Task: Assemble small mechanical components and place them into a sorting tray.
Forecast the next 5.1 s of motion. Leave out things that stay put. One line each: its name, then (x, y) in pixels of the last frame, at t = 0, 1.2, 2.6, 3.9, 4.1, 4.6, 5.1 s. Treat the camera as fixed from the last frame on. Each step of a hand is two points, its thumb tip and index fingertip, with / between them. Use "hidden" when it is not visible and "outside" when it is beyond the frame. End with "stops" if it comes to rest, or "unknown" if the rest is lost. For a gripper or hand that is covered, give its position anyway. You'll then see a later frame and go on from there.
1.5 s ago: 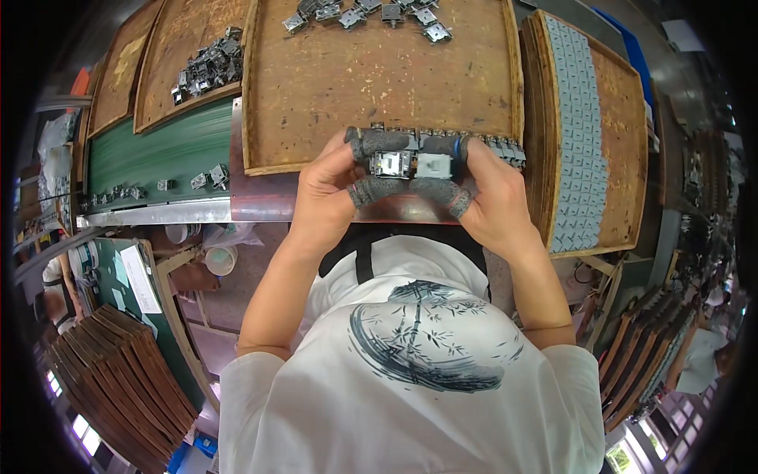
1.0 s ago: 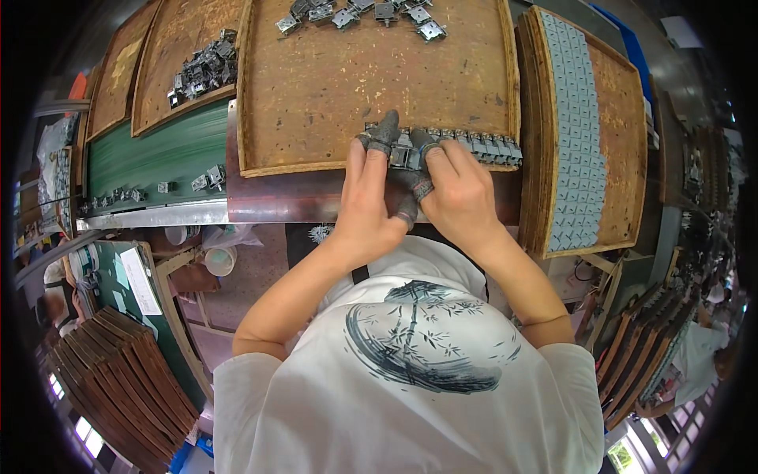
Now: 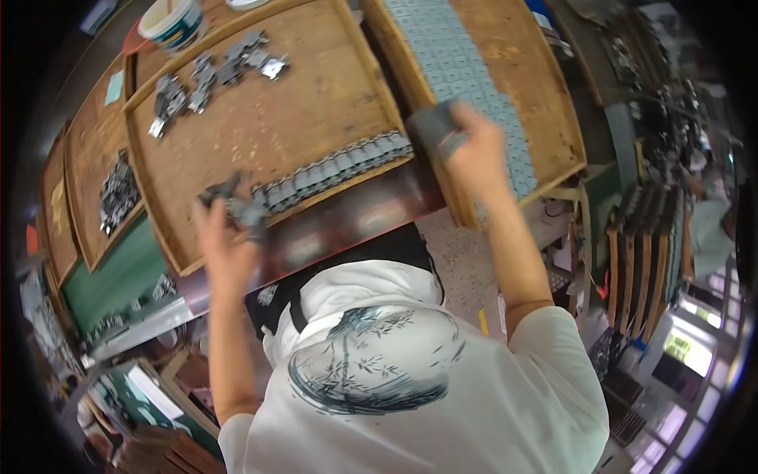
metal latch mechanism: (237, 207) (252, 197) stops
metal latch mechanism: hidden (149, 284) (216, 248) (199, 209) (224, 212) (228, 209) (230, 210)
gray square cover: hidden (408, 106) (262, 221) (209, 218) (229, 221) hidden hidden
gray square cover: hidden hidden hidden hidden hidden (551, 99) (483, 88)
left hand: (254, 216)/(240, 180) (155, 273)/(150, 274) (269, 235)/(263, 209) (208, 222)/(200, 190) (221, 224)/(225, 192) (252, 201)/(246, 165) (263, 203)/(264, 175)
right hand: (431, 132)/(438, 119) (416, 94)/(412, 75) (302, 210)/(298, 194) (516, 105)/(518, 102) (525, 108)/(523, 109) (544, 98)/(538, 91) (475, 92)/(470, 74)

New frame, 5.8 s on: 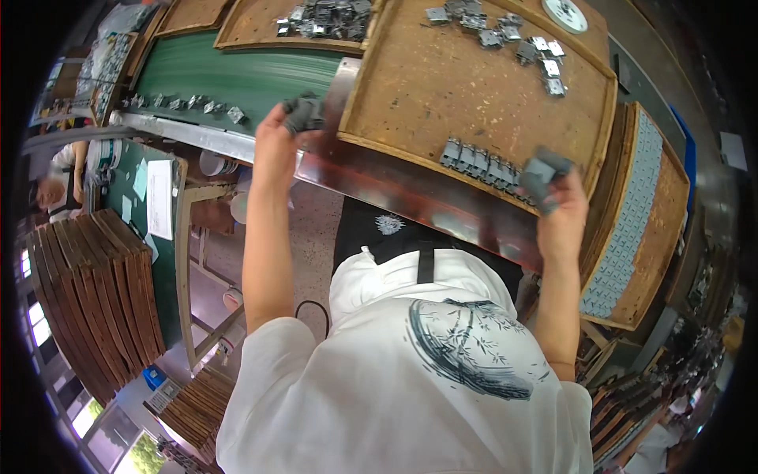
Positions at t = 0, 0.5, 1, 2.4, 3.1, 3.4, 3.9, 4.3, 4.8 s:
metal latch mechanism: (303, 114) (470, 186) (485, 193) (443, 141) stops
gray square cover: (541, 171) (489, 198) (490, 206) (439, 152) stops
metal latch mechanism: (299, 125) (299, 125) (299, 125) (328, 109) (328, 112) (468, 167) (508, 198) (510, 207) (463, 158)
gray square cover: hidden hidden hidden (640, 275) (589, 188) (528, 198) (523, 206) (518, 221) (473, 178)
left hand: (306, 110)/(308, 98) (465, 204)/(474, 170) (475, 219)/(498, 164) (330, 121)/(326, 101) (319, 115)/(330, 91) (463, 181)/(468, 147) (474, 218)/(507, 177) (489, 230)/(522, 181) (437, 177)/(458, 151)
right hand: (532, 177)/(539, 152) (488, 211)/(507, 198) (485, 214)/(505, 205) (642, 269)/(642, 263) (584, 189)/(590, 168) (517, 204)/(530, 194) (513, 212)/(527, 206) (495, 222)/(515, 216) (567, 235)/(570, 228)

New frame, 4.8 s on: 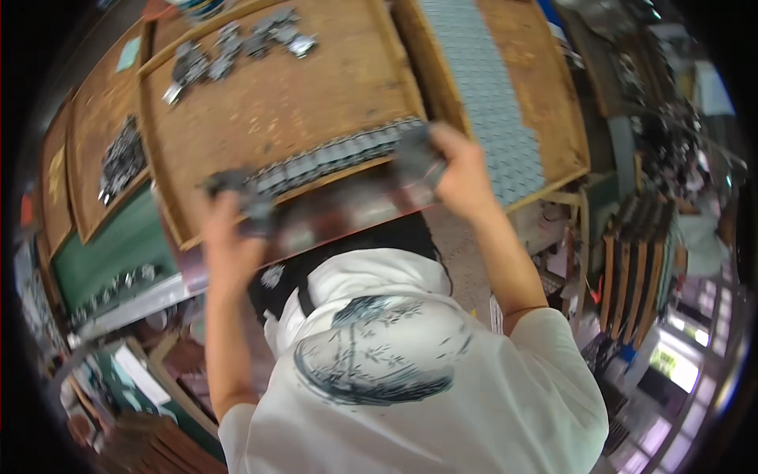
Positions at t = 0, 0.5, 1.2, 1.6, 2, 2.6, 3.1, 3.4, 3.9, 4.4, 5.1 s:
metal latch mechanism: (243, 199) (228, 197) stops
gray square cover: (257, 210) (234, 206) stops
metal latch mechanism: (134, 283) (134, 283) (143, 261) (200, 271) (271, 247) (279, 225) (276, 216) (287, 225) (231, 219) (198, 197) (212, 202)
gray square cover: hidden (545, 128) (434, 116) (284, 218) (310, 214) (312, 205) (304, 211) (314, 222) (254, 220) (207, 208) (211, 211)
left hand: (258, 219)/(251, 188) (233, 210)/(232, 176) (159, 246)/(154, 235) (247, 246)/(228, 211) (304, 236)/(296, 202) (304, 226)/(288, 181) (310, 221)/(277, 171) (327, 236)/(298, 174) (284, 227)/(247, 176) (218, 211)/(193, 179) (219, 219)/(221, 180)
right hand: (414, 161)/(419, 150) (541, 129)/(537, 124) (431, 111)/(422, 95) (294, 229)/(290, 203) (325, 215)/(326, 202) (324, 208)/(327, 195) (325, 217)/(318, 199) (308, 246)/(314, 216) (359, 213)/(356, 202) (561, 159)/(559, 148) (547, 147)/(542, 142)

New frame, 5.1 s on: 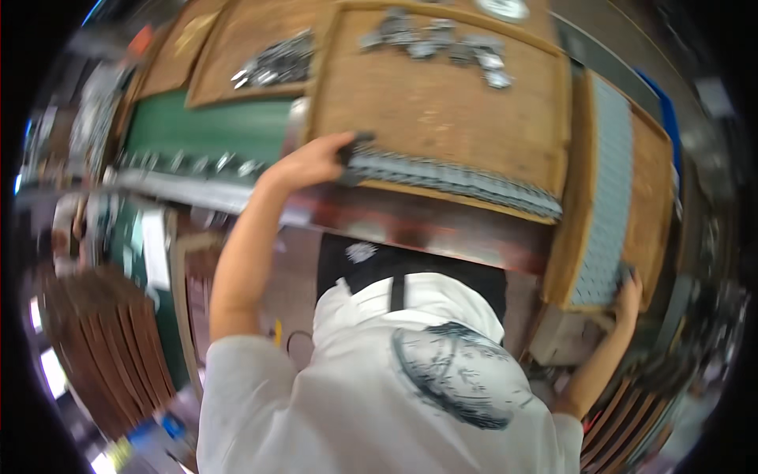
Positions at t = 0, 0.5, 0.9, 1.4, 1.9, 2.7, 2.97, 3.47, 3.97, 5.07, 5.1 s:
metal latch mechanism: hidden (254, 165) (267, 167) (382, 191) (419, 197) (423, 191) (415, 197) (414, 218) (325, 154) (334, 152) (334, 152)
gray square cover: hidden (649, 262) (562, 189) (408, 199) (434, 201) (435, 196) (425, 204) (426, 233) (334, 169) (332, 163) (332, 163)
metal latch mechanism: (212, 167) (212, 167) (212, 167) (212, 167) (212, 167) (212, 167) (212, 167) (212, 167) hidden (244, 166) (243, 167)
left hand: (341, 173)/(361, 142) (254, 170)/(245, 164) (271, 174)/(265, 150) (376, 211)/(377, 173) (411, 219)/(419, 175) (414, 229)/(416, 174) (418, 216)/(412, 161) (428, 247)/(429, 183) (336, 173)/(335, 138) (261, 163)/(253, 161) (261, 164)/(253, 161)
right hand: (623, 264)/(620, 258) (647, 256)/(650, 247) (559, 187)/(562, 168) (406, 215)/(425, 191) (433, 213)/(446, 198) (431, 205)/(444, 191) (421, 214)/(435, 196) (413, 250)/(425, 227) (556, 216)/(562, 213) (570, 194)/(572, 177) (565, 192)/(568, 175)

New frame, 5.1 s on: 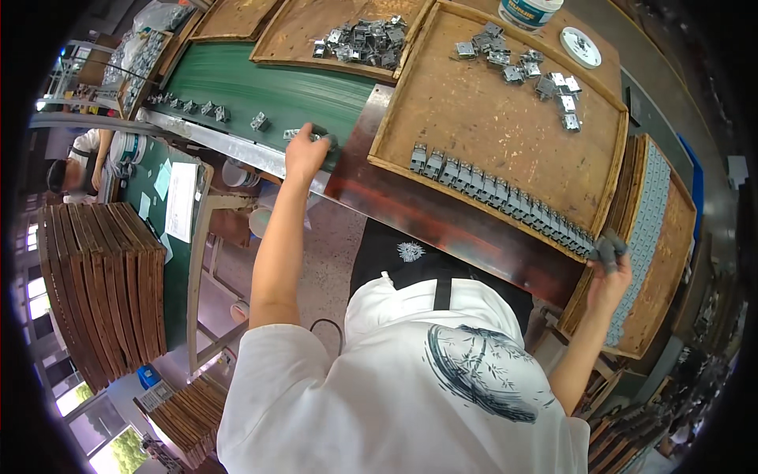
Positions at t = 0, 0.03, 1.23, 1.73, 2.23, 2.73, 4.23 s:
metal latch mechanism: (317, 135) (317, 136) (510, 218) (493, 233) (394, 143) (392, 136) (422, 147)
gray square cover: (609, 249) (606, 247) (506, 221) (489, 243) (390, 152) (382, 148) (417, 157)
metal latch mechanism: (290, 134) (290, 134) (290, 134) (290, 134) hidden hidden (498, 226)
gray square cover: hidden hidden hidden hidden hidden (612, 335) (496, 233)
left hand: (329, 136)/(317, 132) (329, 138)/(319, 132) (483, 244)/(501, 195) (482, 259)/(509, 207) (372, 148)/(394, 128) (385, 149)/(404, 123) (480, 238)/(494, 204)
right hand: (606, 248)/(610, 233) (603, 245)/(607, 230) (506, 235)/(517, 229) (470, 252)/(487, 234) (604, 283)/(602, 274) (613, 341)/(619, 338) (501, 249)/(525, 237)

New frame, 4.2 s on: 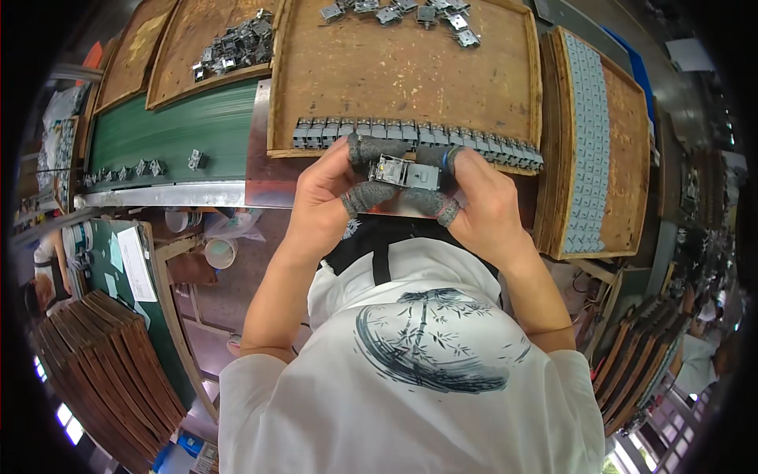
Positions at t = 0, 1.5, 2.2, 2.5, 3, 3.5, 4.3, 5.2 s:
metal latch mechanism: (390, 169) (416, 183) (279, 121) (278, 119) (291, 120) stops
gray square cover: (423, 177) (424, 198) (360, 165) (332, 151) (288, 131) stops
metal latch mechanism: (197, 160) (197, 160) (214, 156) (217, 155) (221, 155) (255, 134) (397, 135) (288, 110)
gray square cover: hidden hidden hidden (591, 243) (607, 249) (616, 216) (418, 165) (380, 151)
left hand: (387, 189)/(390, 148) (418, 210)/(431, 154) (262, 137)/(283, 114) (261, 141)/(284, 108) (223, 153)/(207, 154) (244, 128)/(254, 106) (386, 177)/(386, 134) (350, 172)/(353, 125)
right hand: (420, 191)/(442, 169) (402, 206)/(416, 188) (612, 231)/(612, 222) (594, 243)/(598, 239) (605, 250)/(608, 243) (624, 216)/(620, 201) (417, 180)/(442, 161) (379, 165)/(395, 150)

